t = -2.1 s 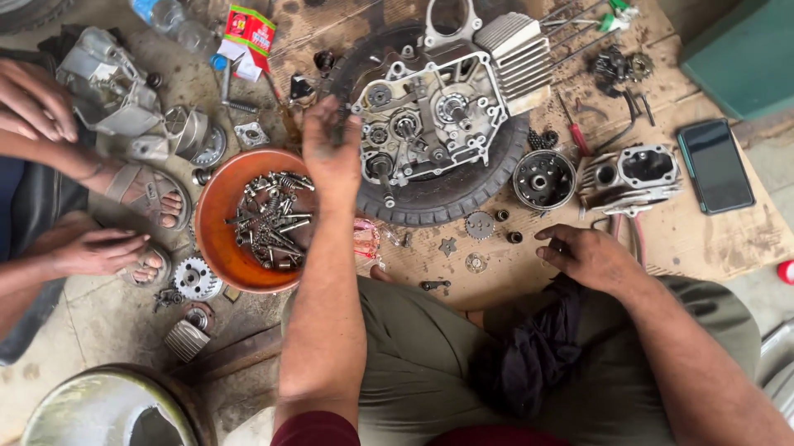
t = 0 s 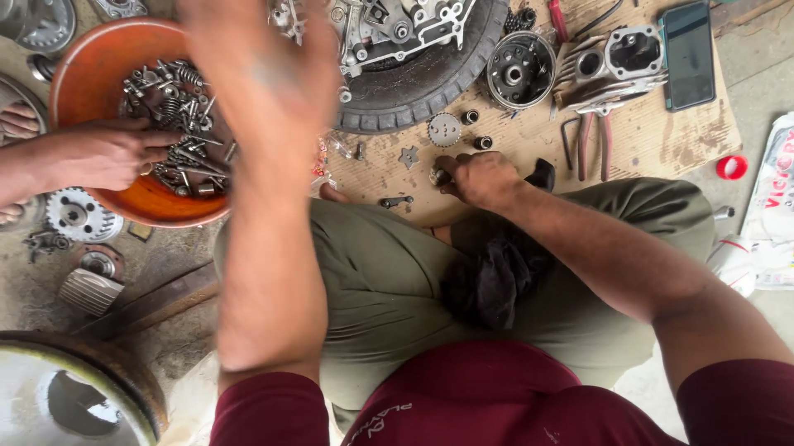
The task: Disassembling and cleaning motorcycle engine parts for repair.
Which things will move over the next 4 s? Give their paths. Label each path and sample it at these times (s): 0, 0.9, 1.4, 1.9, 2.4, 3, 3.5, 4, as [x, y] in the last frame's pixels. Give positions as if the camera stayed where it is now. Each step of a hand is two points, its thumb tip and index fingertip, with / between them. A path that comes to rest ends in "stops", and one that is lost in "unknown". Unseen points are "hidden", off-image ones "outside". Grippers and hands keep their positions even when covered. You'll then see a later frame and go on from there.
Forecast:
round silver metal plate: [439, 176] [464, 171] [479, 143] [489, 130] [498, 136] [480, 113] [487, 100] [483, 112]
dark star-shaped metal plate: [408, 156] hidden hidden [422, 150] [423, 143] [424, 135] [424, 117] [433, 126]
right hand: [442, 189]/[445, 164] [461, 176]/[466, 159] [489, 153]/[478, 144] [494, 146]/[474, 106] [504, 138]/[512, 134] [495, 128]/[488, 90] [497, 108]/[486, 88] [495, 112]/[487, 98]

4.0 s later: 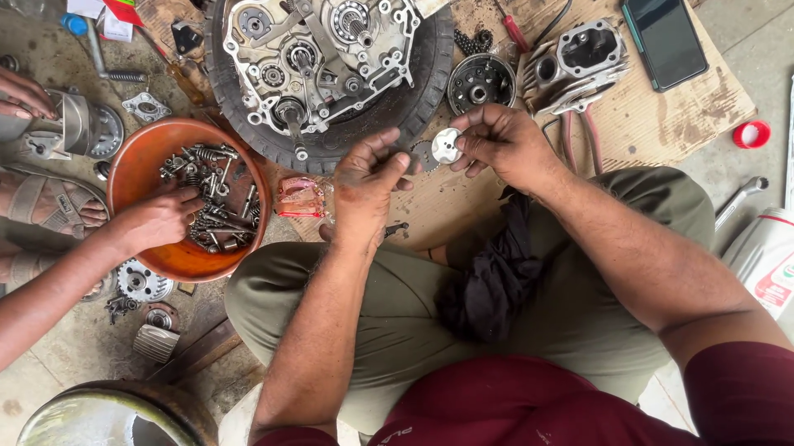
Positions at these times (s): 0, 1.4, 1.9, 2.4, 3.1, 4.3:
round silver metal plate: [447, 146] [436, 154] [438, 154] [423, 152] [391, 137] [267, 36]
dark star-shaped metal plate: [412, 164] [434, 153] [436, 155] [421, 152] [384, 140] [262, 38]
left hand: [404, 158]/[397, 134] [428, 161]/[428, 134] [429, 164]/[427, 139] [415, 157]/[412, 134] [380, 149]/[375, 127] [278, 64]/[250, 28]
right hand: [462, 142]/[455, 129] [453, 157]/[441, 141] [452, 164]/[440, 137] [438, 164]/[429, 141] [409, 149]/[398, 116] [281, 33]/[284, 21]

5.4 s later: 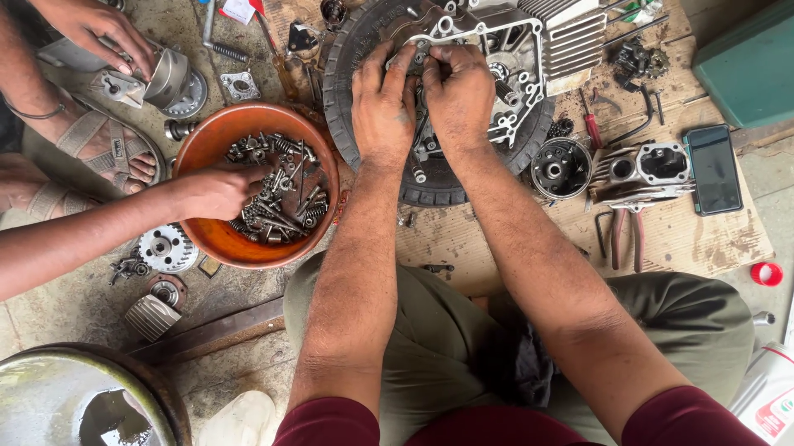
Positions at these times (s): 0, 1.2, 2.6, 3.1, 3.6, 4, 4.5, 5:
left hand: [411, 81]/[410, 47] [402, 81]/[401, 63] [409, 72]/[405, 65] [406, 72]/[403, 59] [406, 71]/[402, 57] [408, 74]/[401, 56] [418, 81]/[411, 53] [424, 83]/[414, 61]
right hand: [429, 61]/[434, 57] [426, 58]/[434, 56] [430, 60]/[431, 54] [430, 64]/[434, 53] [427, 65]/[431, 57] [425, 64]/[427, 59] [435, 64]/[434, 54] [447, 65]/[441, 50]

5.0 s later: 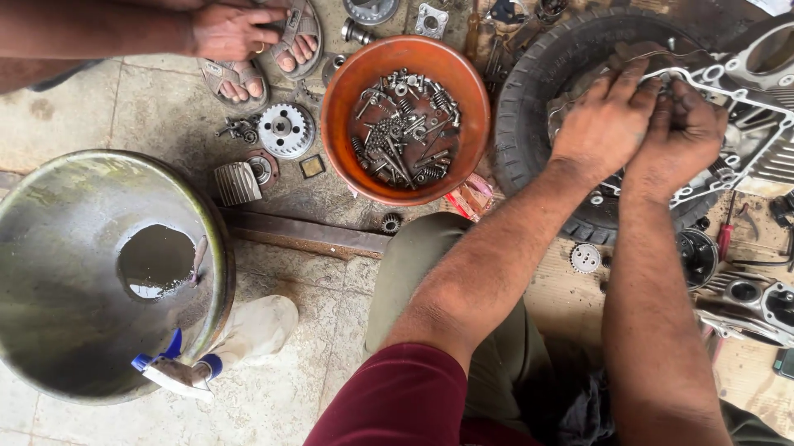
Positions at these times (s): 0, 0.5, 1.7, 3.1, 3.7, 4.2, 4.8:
left hand: [641, 107]/[645, 81] [639, 108]/[646, 80] [765, 252]/[756, 236] [769, 215]/[770, 192] [525, 77]/[549, 52] [393, 109]/[386, 73] [412, 161]/[402, 128]

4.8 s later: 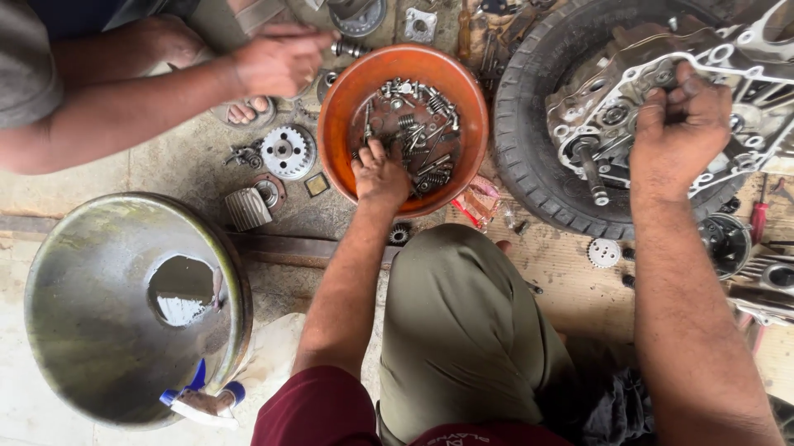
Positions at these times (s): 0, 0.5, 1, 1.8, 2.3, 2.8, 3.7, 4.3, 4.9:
round silver metal plate: [663, 78] [672, 82] [672, 78] [674, 77] [667, 75] [676, 74] [680, 73] [685, 75] [689, 73]
dark star-shaped metal plate: [663, 78] [672, 82] [672, 78] [674, 77] [667, 75] [676, 74] [680, 73] [685, 75] [689, 73]
left hand: [404, 174]/[392, 141] [445, 143]/[454, 103] [425, 174]/[421, 141] [441, 165]/[450, 141] [436, 164]/[442, 138] [407, 150]/[412, 129] [390, 162]/[407, 160] [383, 124]/[391, 105] [382, 173]/[381, 171]
right hand: [659, 102]/[672, 77] [670, 95]/[676, 91] [670, 100]/[681, 85] [668, 95]/[681, 79] [667, 98]/[682, 72] [672, 90]/[679, 86] [675, 104]/[684, 93] [677, 107]/[687, 82] [681, 103]/[694, 75]

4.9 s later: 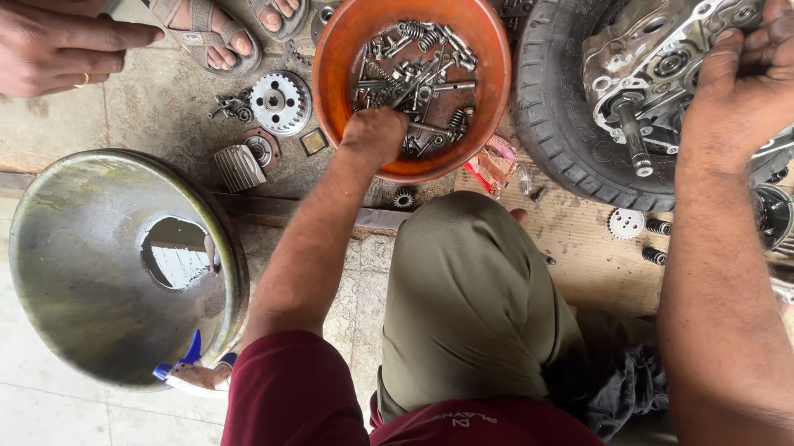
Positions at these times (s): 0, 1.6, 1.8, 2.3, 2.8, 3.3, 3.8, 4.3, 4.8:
round silver metal plate: [744, 15] hidden hidden [677, 37] [677, 37] [669, 36] [674, 32] stops
dark star-shaped metal plate: [744, 15] hidden hidden [677, 37] [677, 37] [669, 36] [674, 32] stops
orange bowl of bolts and springs: [411, 83] [411, 83] [411, 83] [411, 83] [411, 83] [381, 91] outside [363, 73] [397, 109]
left hand: [385, 132]/[384, 129] [639, 362]/[658, 319] [591, 331]/[592, 316] [579, 337]/[573, 302] [463, 187]/[459, 159] [348, 156]/[342, 138] [256, 52]/[257, 28] [328, 154]/[326, 131] [364, 164]/[352, 157]

